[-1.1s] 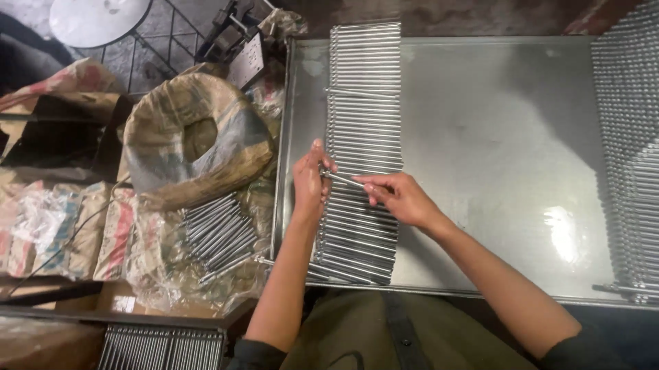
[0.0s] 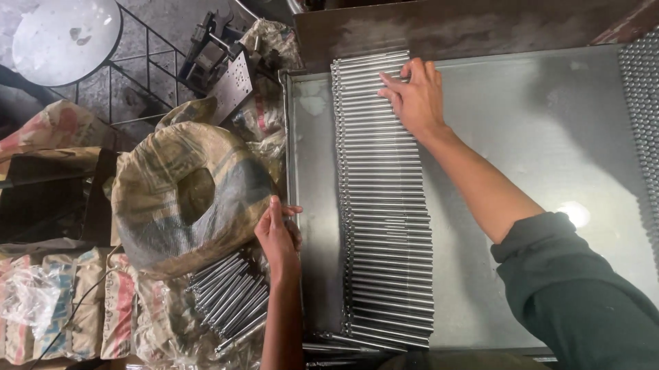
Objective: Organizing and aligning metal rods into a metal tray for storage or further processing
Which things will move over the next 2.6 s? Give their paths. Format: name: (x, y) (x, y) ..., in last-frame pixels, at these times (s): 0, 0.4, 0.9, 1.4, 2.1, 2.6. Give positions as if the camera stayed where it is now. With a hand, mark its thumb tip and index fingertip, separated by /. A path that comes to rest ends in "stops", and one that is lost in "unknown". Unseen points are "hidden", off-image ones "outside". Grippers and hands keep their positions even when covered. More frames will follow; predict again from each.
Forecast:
shiny metal rod: hidden hidden (375, 65) (644, 279) outside outside
short metal cylinder: hidden (317, 92) (320, 89) (404, 302) outside outside
left hand: (275, 197)/(297, 214) (335, 88)/(316, 72) (338, 84)/(324, 67) (449, 294)/(454, 275) outside outside
right hand: (382, 90)/(380, 80) (404, 72)/(415, 50) (412, 58)/(405, 45) outside outside outside

